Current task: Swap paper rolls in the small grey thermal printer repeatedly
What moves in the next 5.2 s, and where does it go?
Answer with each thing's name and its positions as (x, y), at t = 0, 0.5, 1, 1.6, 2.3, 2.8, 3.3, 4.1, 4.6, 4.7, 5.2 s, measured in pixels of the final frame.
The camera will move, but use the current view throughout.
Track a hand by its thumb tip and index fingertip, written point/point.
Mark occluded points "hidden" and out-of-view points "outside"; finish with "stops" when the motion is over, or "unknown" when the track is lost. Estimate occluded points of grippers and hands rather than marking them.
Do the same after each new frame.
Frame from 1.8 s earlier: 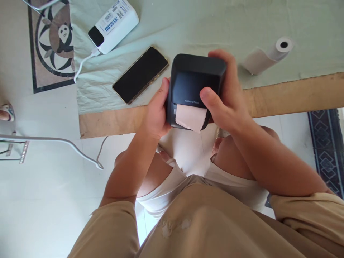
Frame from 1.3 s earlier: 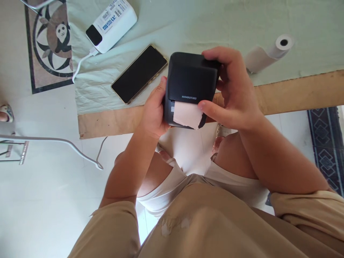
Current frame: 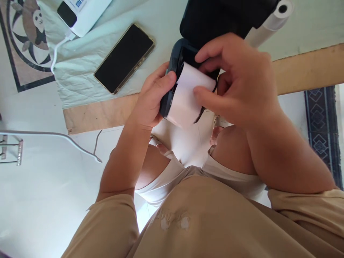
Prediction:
small grey thermal printer: (189, 64) (185, 77) (174, 70) (169, 60) (170, 62) (178, 65) (175, 71) (175, 63) (186, 66) (189, 66) (184, 76)
thin paper roll with wide black core: (193, 85) (247, 78) (251, 53) (214, 64) stops
white paper roll with narrow core: (271, 23) (271, 23) (271, 23) (271, 23) (293, 0) outside (182, 49) (180, 81) (188, 88) (188, 88) hidden
left hand: (175, 64)/(185, 75) (166, 57)/(185, 71) (151, 52)/(177, 62) (141, 59)/(162, 59) (139, 55)/(166, 60) (153, 61)/(171, 70) (159, 63)/(171, 70) (163, 70)/(168, 59) (183, 103)/(167, 45) (183, 104)/(169, 45) (173, 79)/(175, 63)
right hand: (195, 93)/(192, 68) (257, 77)/(260, 70) (231, 66)/(239, 51) (224, 69)/(226, 29) (281, 17)/outside unknown

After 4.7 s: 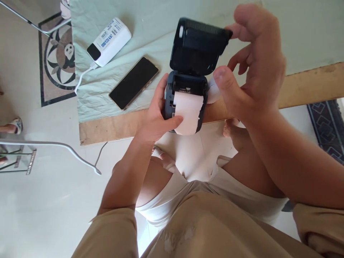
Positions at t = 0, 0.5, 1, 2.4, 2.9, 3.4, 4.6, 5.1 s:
small grey thermal printer: (187, 90) (183, 98) (184, 99) (191, 95) (181, 87) (179, 89) (179, 90) (178, 93)
thin paper roll with wide black core: (213, 89) (213, 89) (213, 89) (213, 89) (213, 89) (213, 89) (210, 83) (230, 67)
white paper roll with narrow core: (188, 106) hidden hidden (193, 103) (289, 40) (254, 52) stops
left hand: (184, 119)/(172, 73) (174, 101)/(176, 87) (175, 100)/(177, 87) (172, 92)/(186, 89) (159, 76)/(174, 78) (153, 82)/(173, 80) (156, 85)/(173, 82) (157, 85)/(170, 80)
right hand: (218, 71)/(218, 29) (193, 106)/(192, 94) (188, 103)/(187, 78) (197, 107)/(189, 93) (259, 54)/(264, 47) (246, 59)/(259, 26) (212, 94)/(202, 76) (221, 67)/(222, 52)

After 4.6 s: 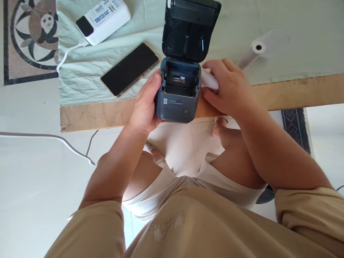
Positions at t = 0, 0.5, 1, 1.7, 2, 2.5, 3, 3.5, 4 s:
small grey thermal printer: (180, 82) (178, 85) (183, 90) (181, 84) (181, 81) (186, 81) (185, 92) stops
thin paper roll with wide black core: (209, 80) (228, 67) (196, 73) (187, 88) (183, 95) (187, 97) hidden hidden hidden
left hand: (158, 72)/(174, 73) (158, 73)/(171, 71) (175, 81)/(178, 72) (173, 83)/(178, 75) (176, 87)/(177, 78) (184, 98)/(179, 77) (179, 93)/(180, 81) (179, 93)/(181, 84) (173, 84)/(183, 82)
right hand: (209, 92)/(201, 73) (220, 66)/(222, 53) (195, 82)/(197, 67) (197, 88)/(187, 89) (185, 108)/(181, 108) (212, 69)/(205, 53) (194, 104)/(189, 70) (190, 105)/(189, 71) (189, 99)/(191, 67)

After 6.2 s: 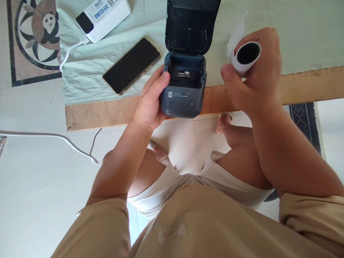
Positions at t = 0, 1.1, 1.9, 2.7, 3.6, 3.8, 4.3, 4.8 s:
thin paper roll with wide black core: (245, 59) (216, 74) stops
white paper roll with narrow core: hidden hidden (262, 50) hidden (189, 77) (187, 78) (184, 86) (190, 92)
left hand: (169, 68)/(180, 66) (171, 71)/(179, 65) (176, 74)/(180, 65) (177, 73)/(180, 65) (175, 77)/(178, 63) (174, 78)/(178, 65) (173, 74)/(182, 68) (185, 98)/(180, 66)

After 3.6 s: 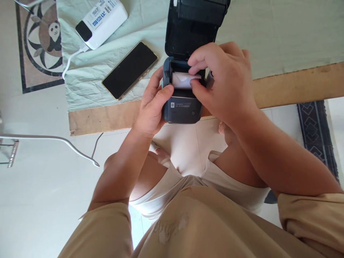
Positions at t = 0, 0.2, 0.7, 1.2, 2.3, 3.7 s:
small grey thermal printer: (184, 85) (183, 84) (182, 77) (186, 82) (186, 92) (187, 88)
white paper roll with narrow core: (186, 81) (183, 83) (179, 91) (187, 96) hidden hidden
left hand: (171, 81)/(175, 67) (170, 82)/(174, 69) (169, 79)/(178, 72) (182, 102)/(177, 69) (177, 92)/(182, 79) (164, 68)/(186, 78)
right hand: (199, 83)/(188, 70) (201, 75)/(191, 65) (188, 102)/(183, 111) unknown

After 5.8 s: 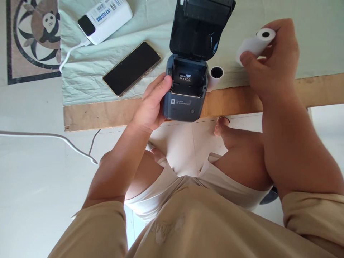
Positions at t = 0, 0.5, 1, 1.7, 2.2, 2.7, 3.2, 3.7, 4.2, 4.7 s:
small grey thermal printer: (186, 79) (184, 79) (185, 80) (185, 81) (186, 81) (187, 82) (187, 89) (185, 80) (192, 84) (188, 88)
thin paper roll with wide black core: (215, 77) (214, 77) (217, 73) (222, 66) (218, 70) (206, 73) (192, 77) (184, 91) (189, 96) hidden
left hand: (169, 73)/(180, 82) (163, 71)/(180, 77) (163, 73)/(182, 77) (166, 70)/(182, 78) (160, 74)/(180, 78) (173, 76)/(182, 83) (174, 76)/(183, 76) (178, 82)/(181, 84) (185, 93)/(186, 82) (185, 95)/(182, 82)
right hand: (242, 61)/(251, 44) (214, 91)/(209, 64) unknown

